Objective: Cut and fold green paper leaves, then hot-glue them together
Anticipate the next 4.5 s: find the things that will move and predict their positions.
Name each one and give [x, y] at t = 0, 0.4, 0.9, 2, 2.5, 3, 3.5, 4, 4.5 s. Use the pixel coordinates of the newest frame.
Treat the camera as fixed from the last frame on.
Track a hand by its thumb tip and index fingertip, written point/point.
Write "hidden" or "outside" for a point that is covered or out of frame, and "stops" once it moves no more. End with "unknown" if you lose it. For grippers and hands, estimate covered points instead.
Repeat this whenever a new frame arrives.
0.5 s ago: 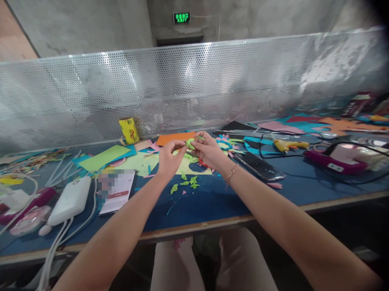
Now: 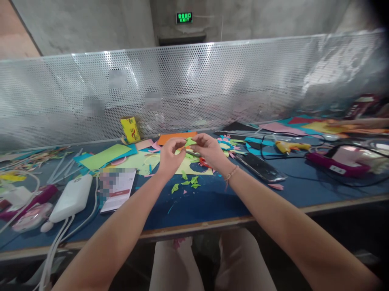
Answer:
right hand: [191, 147]/[194, 141] [192, 145]/[193, 142] [190, 146]/[191, 144] [191, 146]/[190, 141] [190, 148]/[189, 144] stops

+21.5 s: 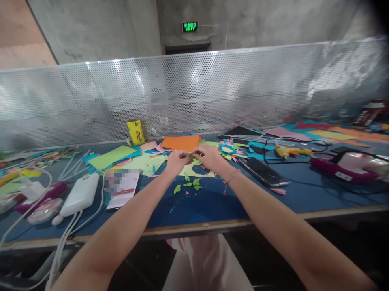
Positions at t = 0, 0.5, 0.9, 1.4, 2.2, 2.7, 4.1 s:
left hand: [195, 156]/[194, 157] [193, 154]/[194, 154] [188, 149]/[188, 150] [188, 147]/[188, 148] [193, 153]/[191, 153] [191, 153]/[191, 154] [165, 146]/[169, 143]
right hand: [194, 154]/[192, 156] [196, 155]/[194, 157] [194, 157]/[188, 153] [193, 147]/[190, 147] [193, 151]/[194, 156] [191, 152]/[193, 158] [196, 157]/[204, 164]

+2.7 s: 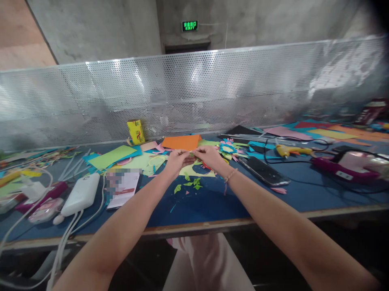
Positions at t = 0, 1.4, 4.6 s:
red-handled scissors: [207, 167] [207, 167] [213, 151]
lime green paper sheet: [210, 144] [210, 144] [184, 153]
left hand: [191, 152]/[191, 154] [166, 146]/[169, 143] [183, 159]/[182, 152]
right hand: [192, 152]/[194, 157] [197, 157]/[204, 163] [207, 149]/[214, 150]

